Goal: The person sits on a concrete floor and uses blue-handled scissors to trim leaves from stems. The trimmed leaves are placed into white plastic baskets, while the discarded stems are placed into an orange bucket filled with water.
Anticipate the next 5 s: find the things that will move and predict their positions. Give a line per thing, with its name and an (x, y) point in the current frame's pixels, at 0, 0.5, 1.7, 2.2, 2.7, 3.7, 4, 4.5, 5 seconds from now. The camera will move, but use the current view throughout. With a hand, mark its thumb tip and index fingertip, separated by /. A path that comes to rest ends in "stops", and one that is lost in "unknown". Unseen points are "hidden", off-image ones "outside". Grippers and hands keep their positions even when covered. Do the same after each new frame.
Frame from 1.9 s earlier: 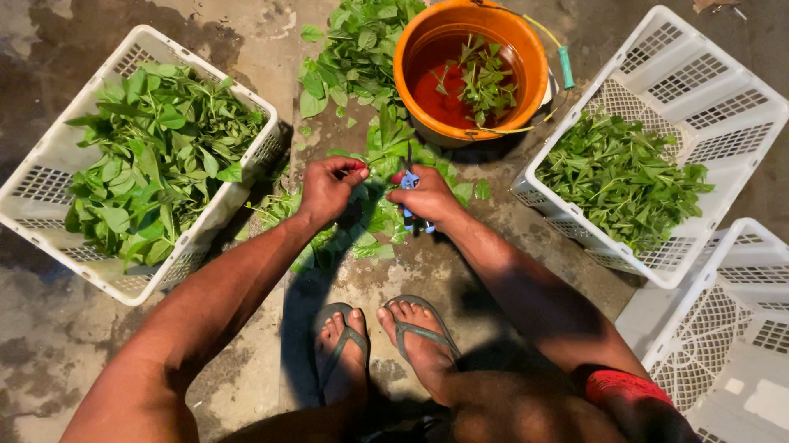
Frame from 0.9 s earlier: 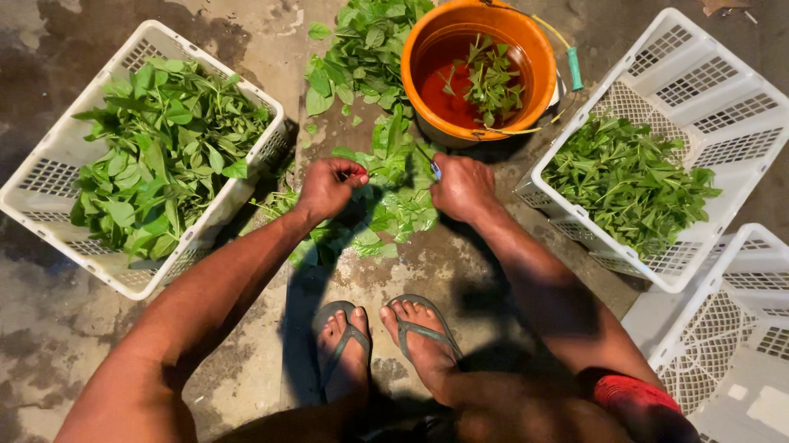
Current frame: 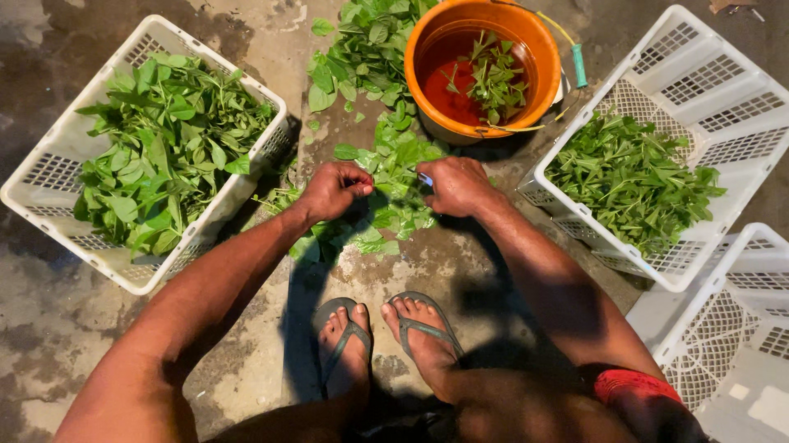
blue-handled scissors: (427, 180) (432, 176) (508, 102) (452, 150) (443, 170) (427, 170) (428, 176) (422, 189) (434, 164)
small leafy green sprig: (396, 182) (396, 184) (489, 79) hidden hidden hidden hidden hidden hidden
green sprig with broad leaves: hidden hidden hidden hidden (320, 180) (384, 166) (389, 179) (391, 196) (396, 203)
left hand: (370, 190)/(371, 186) (372, 192)/(372, 190) (293, 175)/(294, 169) (263, 201)/(263, 196) (295, 170)/(295, 174) (359, 165)/(361, 167) (364, 178)/(363, 179) (369, 196)/(368, 190) (376, 194)/(374, 192)
right hand: (429, 203)/(425, 180) (411, 200)/(412, 172) (482, 96)/(483, 93) (428, 151)/(433, 138) (421, 174)/(425, 164) (405, 180)/(402, 159) (410, 196)/(410, 179) (412, 212)/(410, 204) (418, 179)/(415, 167)

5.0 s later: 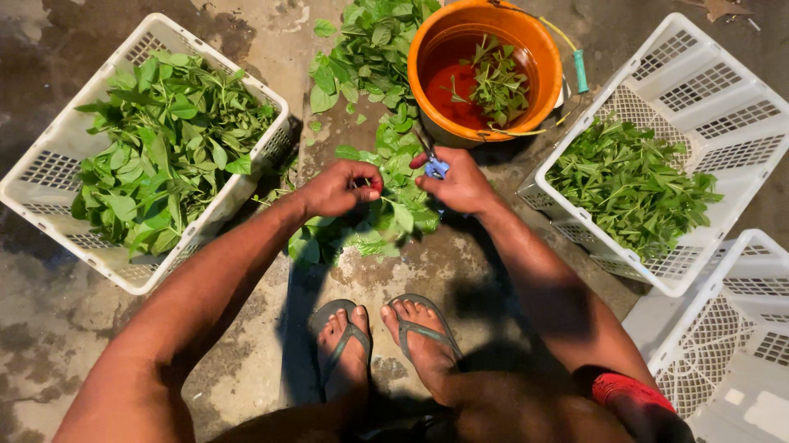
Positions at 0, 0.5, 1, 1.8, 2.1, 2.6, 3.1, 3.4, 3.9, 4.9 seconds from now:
blue-handled scissors: (435, 167) (435, 162) (437, 182) (408, 191) (420, 193) (427, 182) (417, 188) (426, 190) (432, 188) (468, 154)
green sprig with broad leaves: (397, 206) (402, 194) (394, 140) (406, 150) (393, 160) (390, 172) (387, 176) (389, 194) (386, 203) hidden
left hand: (377, 196)/(375, 194) (373, 185)/(374, 185) (362, 149)/(363, 147) (374, 160)/(374, 157) (367, 158)/(368, 156) (363, 170)/(365, 170) (364, 187)/(366, 191) (362, 198)/(362, 200) (362, 201)/(364, 205) (264, 210)/(270, 198)
right hand: (419, 183)/(416, 170) (409, 168)/(422, 162) (416, 187)/(422, 172) (389, 208)/(393, 190) (398, 213)/(411, 198) (420, 205)/(428, 193) (418, 210)/(420, 191) (428, 215)/(418, 194) (417, 208)/(411, 191) (444, 152)/(452, 138)

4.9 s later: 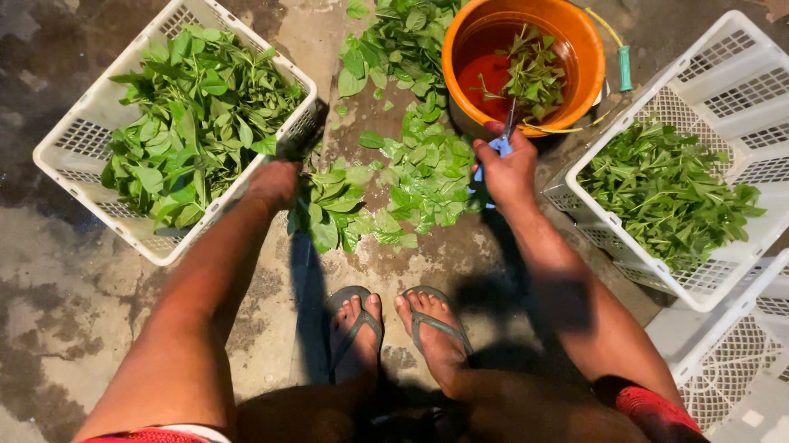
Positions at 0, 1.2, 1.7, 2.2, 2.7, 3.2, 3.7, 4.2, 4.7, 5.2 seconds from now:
blue-handled scissors: (501, 146) (449, 191) (461, 161) (469, 168) (462, 181) (461, 179) (441, 207) (440, 181) (459, 174) (452, 180)
green sprig with rounded leaves: hidden (367, 137) (416, 133) (413, 153) (418, 171) (421, 176) (424, 151) (429, 153) (430, 150) (431, 162)
left hand: (288, 190)/(295, 179) (346, 152)/(347, 150) (391, 167)/(391, 171) (397, 182)/(399, 185) (383, 193)/(384, 196) (388, 198)/(389, 199) (397, 157)/(398, 156) (407, 163)/(407, 156) (402, 170)/(406, 165) (404, 182)/(408, 180)
right hand: (476, 143)/(485, 129) (443, 202)/(441, 187) (456, 183)/(461, 164) (467, 187)/(472, 178) (475, 203)/(457, 178) (472, 196)/(464, 181) (432, 223)/(437, 207) (423, 194)/(429, 187) (458, 195)/(459, 175) (465, 190)/(454, 172)

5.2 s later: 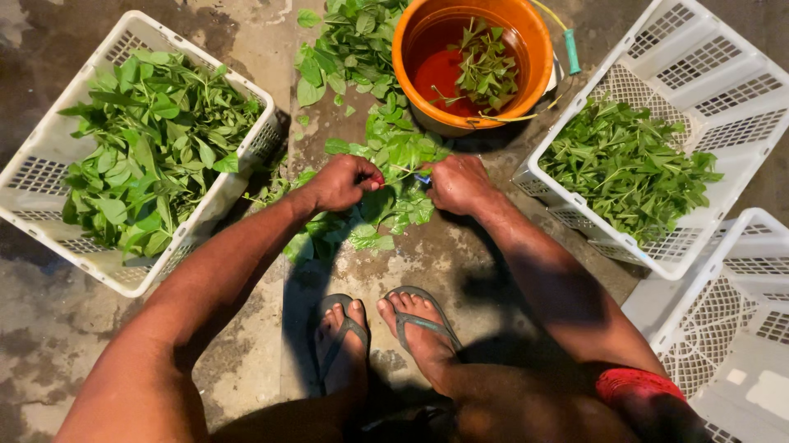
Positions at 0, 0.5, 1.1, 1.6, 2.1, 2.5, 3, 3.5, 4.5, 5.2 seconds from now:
blue-handled scissors: (423, 180) (428, 172) (428, 162) (436, 165) (410, 182) (430, 168) (493, 127) (431, 184) (425, 200) (417, 188)
green sprig with rounded leaves: (401, 164) (399, 160) (389, 160) (360, 139) (353, 133) (355, 133) (449, 44) hidden hidden hidden
short leafy green sprig: hidden hidden hidden hidden hidden hidden hidden (374, 207) (384, 159) (389, 177)
left hand: (376, 187)/(380, 183) (380, 164)/(374, 149) (395, 180)/(399, 155) (379, 154)/(381, 145) (374, 146)/(375, 139) (376, 147)/(378, 141) (376, 197)/(373, 191) (384, 229)/(367, 227) (369, 178)/(367, 171) (375, 185)/(373, 180)
right hand: (436, 188)/(424, 172) (407, 180)/(404, 173) (404, 169)/(409, 169) (414, 172)/(414, 165) (397, 197)/(402, 188) (407, 170)/(410, 167) (472, 116)/(469, 114) (411, 187)/(410, 180) (419, 218)/(429, 206) (405, 210)/(415, 193)

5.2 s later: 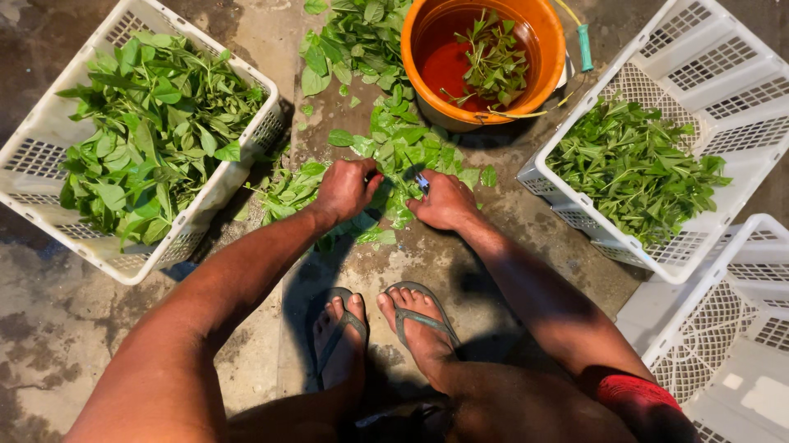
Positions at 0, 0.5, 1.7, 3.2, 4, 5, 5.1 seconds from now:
blue-handled scissors: (422, 183) (431, 180) (425, 183) (454, 138) (420, 192) (429, 164) (424, 165)
short leafy green sprig: (394, 171) (398, 174) (402, 186) hidden hidden hidden hidden
thin-stemmed green sprig: hidden hidden hidden (327, 185) (366, 169) (389, 153) (390, 156)
left hand: (379, 178)/(377, 174) (377, 176)/(378, 171) (381, 187)/(384, 183) (307, 190)/(308, 183) (331, 178)/(332, 178) (361, 173)/(366, 174) (362, 177)/(368, 177)
right hand: (409, 205)/(420, 188) (429, 202)/(431, 182) (434, 207)/(421, 178) (435, 148)/(440, 133) (410, 205)/(412, 192) (428, 187)/(426, 167) (426, 186)/(417, 157)

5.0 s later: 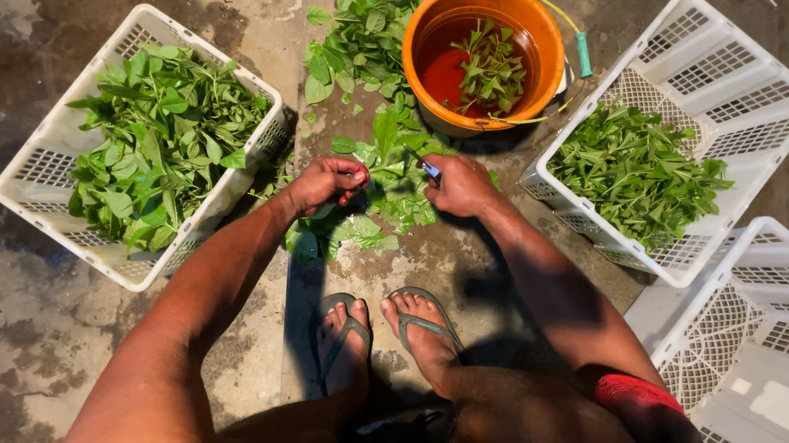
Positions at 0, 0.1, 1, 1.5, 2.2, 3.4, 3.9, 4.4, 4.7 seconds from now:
blue-handled scissors: (429, 169) (424, 169) (420, 186) (444, 140) (466, 148) (460, 160) (451, 172) (447, 183) (441, 187)
thin-stemmed green sprig: (390, 158) (391, 161) (391, 181) (423, 145) hidden hidden hidden hidden hidden
large leafy green stem: hidden hidden hidden hidden (314, 210) (348, 191) (357, 187) (352, 173) (363, 199)
left hand: (362, 178)/(367, 179) (363, 182)/(368, 182) (369, 181)/(373, 181) (339, 165)/(345, 159) (286, 195)/(274, 193) (305, 209)/(300, 200) (327, 211)/(320, 201) (316, 201)/(319, 202) (315, 201)/(320, 207)
right hand: (429, 192)/(426, 172) (426, 191)/(417, 162) (408, 202)/(408, 194) (424, 147)/(421, 145) (445, 147)/(442, 141) (441, 164)/(438, 160) (431, 176)/(431, 170) (428, 187)/(427, 182) (422, 192)/(422, 188)

